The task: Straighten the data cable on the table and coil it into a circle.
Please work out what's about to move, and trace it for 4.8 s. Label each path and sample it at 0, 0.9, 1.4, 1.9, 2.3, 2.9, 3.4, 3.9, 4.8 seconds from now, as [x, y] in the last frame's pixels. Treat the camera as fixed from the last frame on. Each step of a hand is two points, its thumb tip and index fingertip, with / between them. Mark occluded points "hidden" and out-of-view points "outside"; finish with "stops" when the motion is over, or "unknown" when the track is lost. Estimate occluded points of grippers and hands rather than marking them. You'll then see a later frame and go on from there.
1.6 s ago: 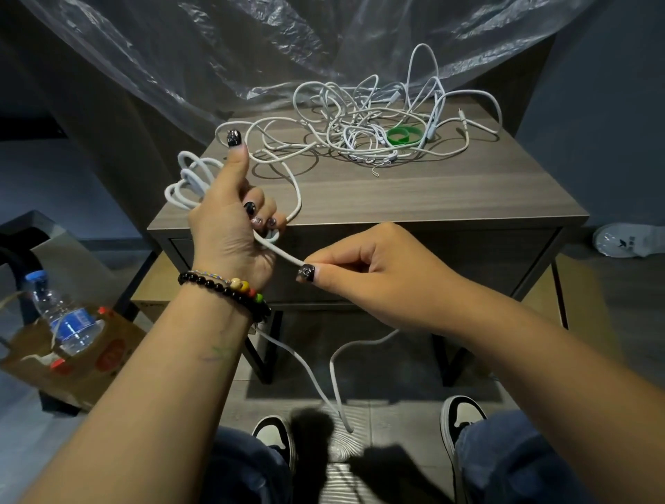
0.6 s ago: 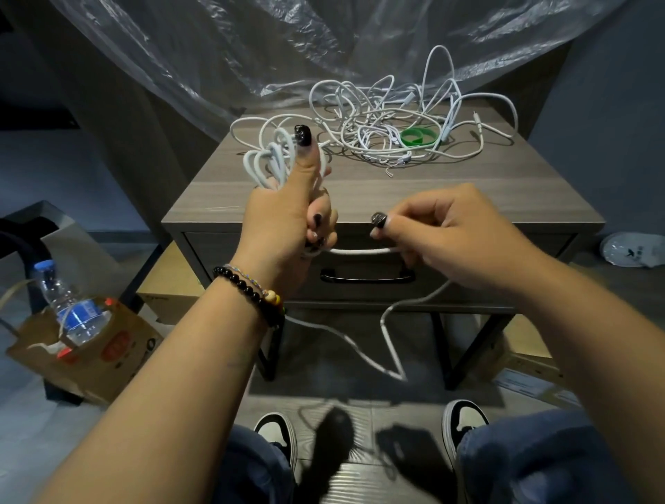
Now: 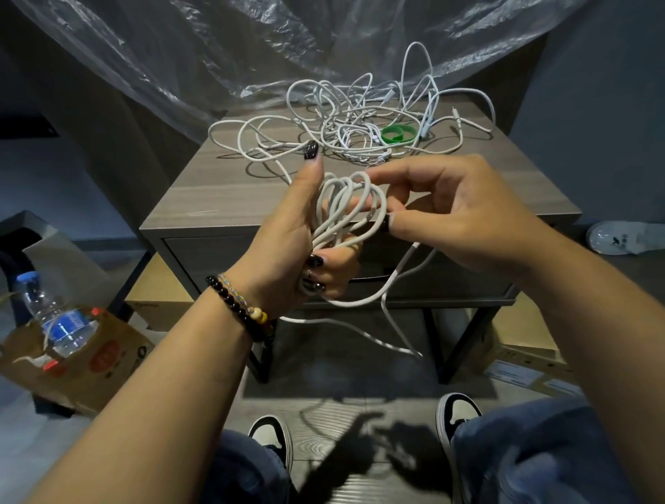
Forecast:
white data cable: [341, 213] [350, 243] [363, 223] [293, 188] [297, 189] [317, 211] [327, 203] [330, 220] [345, 231]
left hand: [318, 153]/[391, 221] [378, 265]/[373, 224] [370, 255]/[369, 203] [317, 187]/[328, 195] [326, 182]/[331, 200] [355, 216]/[376, 227] [361, 222]/[344, 233] [364, 245]/[367, 251] [380, 247]/[385, 253]
right hand: [376, 216]/[348, 179] [367, 247]/[365, 251] [372, 216]/[373, 230] [402, 230]/[383, 220] [400, 229]/[400, 227] [371, 211]/[372, 206] [422, 199]/[424, 203] [400, 196]/[402, 196] [363, 213]/[341, 203]

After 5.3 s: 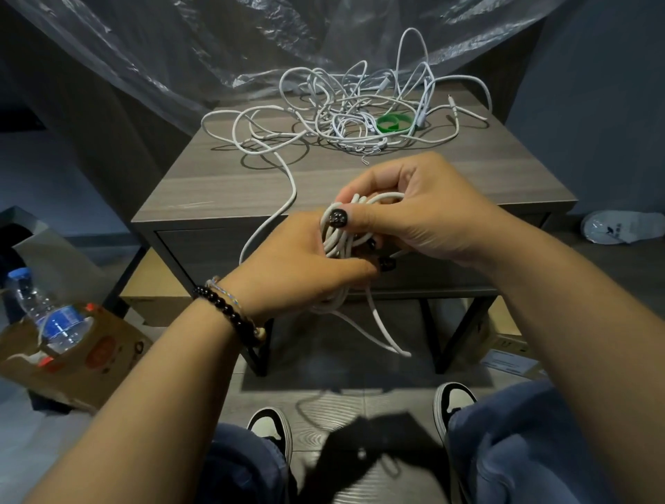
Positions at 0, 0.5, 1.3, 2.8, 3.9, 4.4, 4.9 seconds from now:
white data cable: [338, 237] [286, 174] [264, 174] [202, 189] [299, 237] [311, 246] [319, 214]
left hand: [380, 271]/[376, 242] [326, 177]/[323, 192] [309, 163]/[332, 166] [174, 127]/[190, 153] [330, 190]/[345, 215] [359, 184]/[355, 217] [358, 226]/[355, 230]
right hand: [343, 217]/[335, 213] [398, 152]/[384, 165] [334, 193]/[332, 221] [319, 275]/[310, 309] [351, 193]/[344, 191] [349, 192]/[344, 188] [358, 192]/[360, 188]

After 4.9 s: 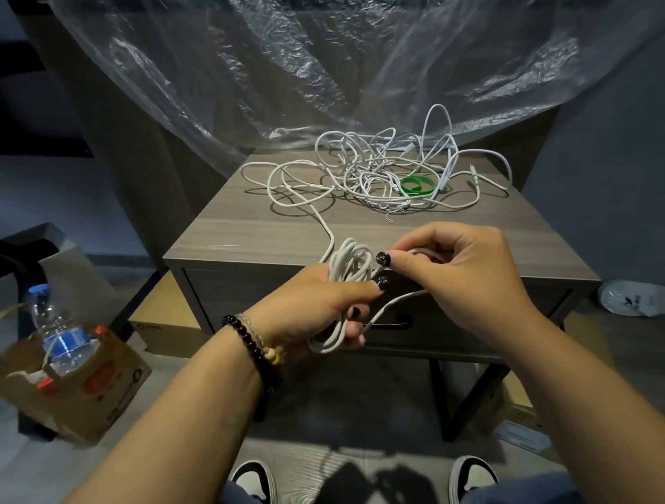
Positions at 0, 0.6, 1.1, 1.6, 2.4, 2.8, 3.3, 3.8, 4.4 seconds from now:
white data cable: [346, 272] [280, 230] [314, 274] [316, 249] [290, 262] [273, 257] [275, 263] [249, 255] [324, 291]
left hand: [383, 287]/[379, 291] [324, 230]/[320, 233] [352, 229]/[351, 249] [374, 241]/[356, 252] [272, 206]/[299, 226] [261, 199]/[279, 215] [283, 200]/[283, 216] [254, 183]/[260, 204] [355, 245]/[364, 269]
right hand: [386, 256]/[388, 252] [411, 228]/[404, 237] [375, 257]/[366, 264] [355, 283]/[343, 289] [329, 303]/[305, 314] [335, 313]/[319, 334] [336, 328]/[354, 358] [376, 280]/[374, 299] [381, 267]/[374, 273]

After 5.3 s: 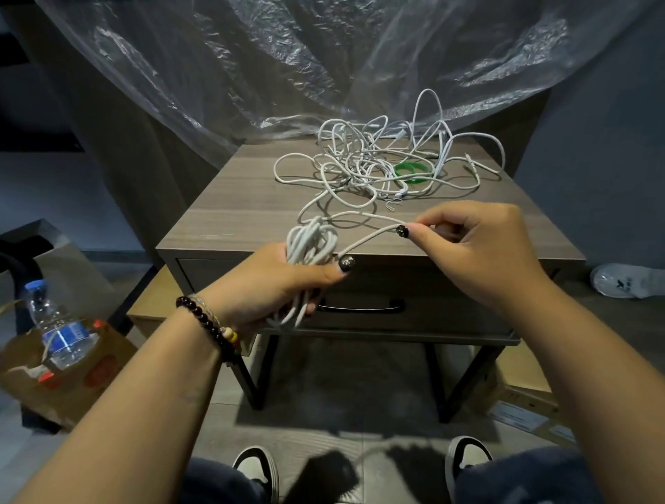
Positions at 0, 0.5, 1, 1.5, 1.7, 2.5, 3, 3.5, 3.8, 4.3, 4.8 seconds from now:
white data cable: [309, 253] [330, 253] [312, 266] [316, 235] [312, 234] [303, 251] [290, 248] [229, 241] [265, 248] [307, 264] [311, 242]
left hand: [347, 275]/[341, 278] [358, 263]/[361, 280] [331, 217]/[349, 233] [357, 221]/[351, 237] [359, 221]/[350, 231] [317, 210]/[328, 218] [294, 198]/[300, 220] [227, 174]/[233, 197] [291, 199]/[293, 218] [346, 237]/[363, 252] [344, 239]/[351, 263]
right hand: [405, 226]/[403, 229] [398, 216]/[390, 208] [380, 243]/[353, 215] [376, 260]/[341, 231] [364, 267]/[340, 246] [326, 279]/[319, 267] [328, 269]/[317, 256] [327, 305]/[312, 307] [347, 278]/[345, 282] [350, 259]/[341, 258] [355, 257]/[351, 255]

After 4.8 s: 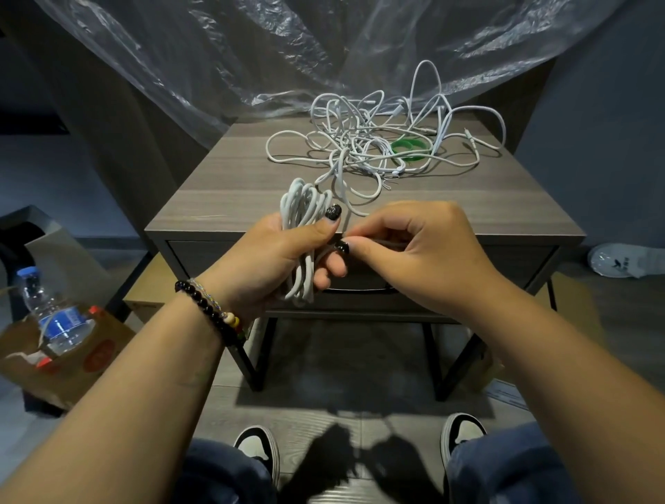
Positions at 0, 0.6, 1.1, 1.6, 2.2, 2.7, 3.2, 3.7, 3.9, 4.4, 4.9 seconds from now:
white data cable: [303, 220] [260, 220] [298, 218] [261, 225] [292, 209] [295, 220] [298, 215] [301, 215] [297, 237] [273, 230] [273, 223]
left hand: [337, 217]/[345, 242] [281, 167]/[273, 182] [350, 223]/[337, 221] [274, 167]/[268, 188] [330, 214]/[324, 221] [342, 244]/[345, 230] [333, 210]/[345, 220] [340, 198]/[334, 227] [331, 204]/[332, 220] [296, 197]/[286, 202] [272, 164]/[280, 188]
right hand: [349, 235]/[345, 233] [390, 199]/[378, 194] [384, 201]/[376, 201] [372, 217]/[362, 212] [397, 181]/[388, 163] [399, 197]/[383, 197] [381, 193]/[362, 200] [349, 247]/[335, 241] [332, 248]/[328, 250] [309, 271]/[313, 284] [315, 264]/[316, 280]

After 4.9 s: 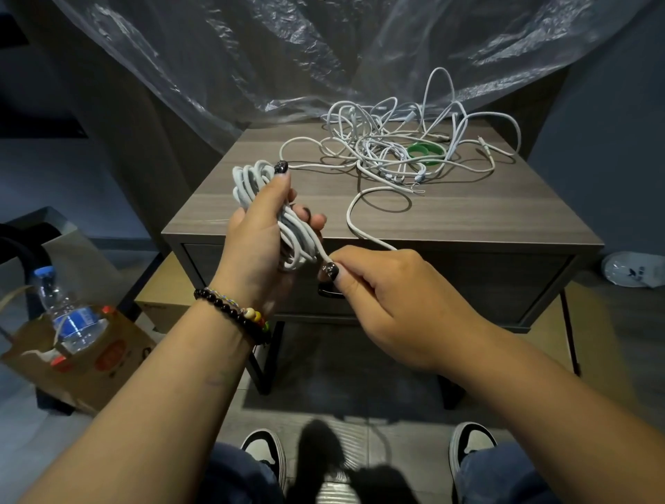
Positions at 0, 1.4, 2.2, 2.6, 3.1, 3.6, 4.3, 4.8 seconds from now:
white data cable: [289, 229] [302, 240] [302, 232] [322, 266] [314, 251] [284, 220] [300, 238] [273, 201]
left hand: [289, 170]/[296, 194] [337, 204]/[348, 212] [329, 239]/[332, 247] [361, 301]/[367, 290] [334, 271]/[326, 270] [306, 223]/[296, 220] [317, 184]/[347, 215] [306, 193]/[319, 191]
right hand: [331, 271]/[331, 286] [366, 273]/[380, 278] [372, 255]/[385, 262] [395, 231]/[404, 238] [389, 233]/[392, 243] [403, 226]/[400, 232] [367, 241]/[338, 230] [340, 270]/[327, 262]

